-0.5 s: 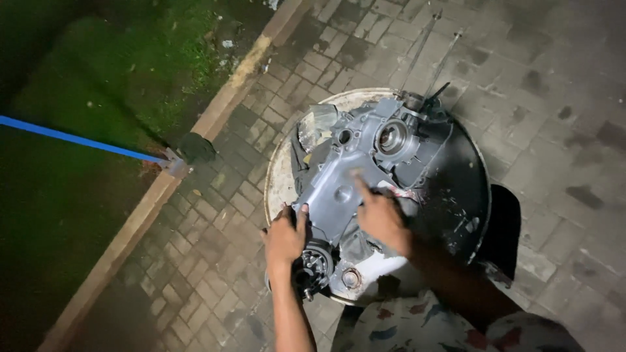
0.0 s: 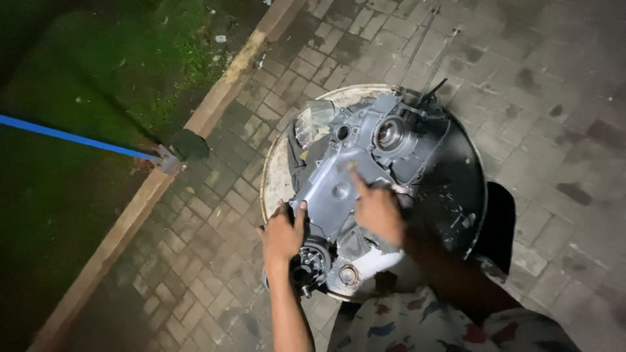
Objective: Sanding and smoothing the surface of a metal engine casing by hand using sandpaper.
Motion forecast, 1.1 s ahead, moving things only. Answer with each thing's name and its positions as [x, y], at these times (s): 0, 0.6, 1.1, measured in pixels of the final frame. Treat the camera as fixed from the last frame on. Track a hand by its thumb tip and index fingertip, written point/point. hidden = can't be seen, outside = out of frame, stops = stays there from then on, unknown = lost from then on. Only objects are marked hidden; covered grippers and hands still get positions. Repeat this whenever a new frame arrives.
small gray piece of sandpaper: hidden [434, 216] [433, 187]
right hand: [361, 207]/[344, 174] [425, 217]/[428, 200] [427, 191]/[428, 191]

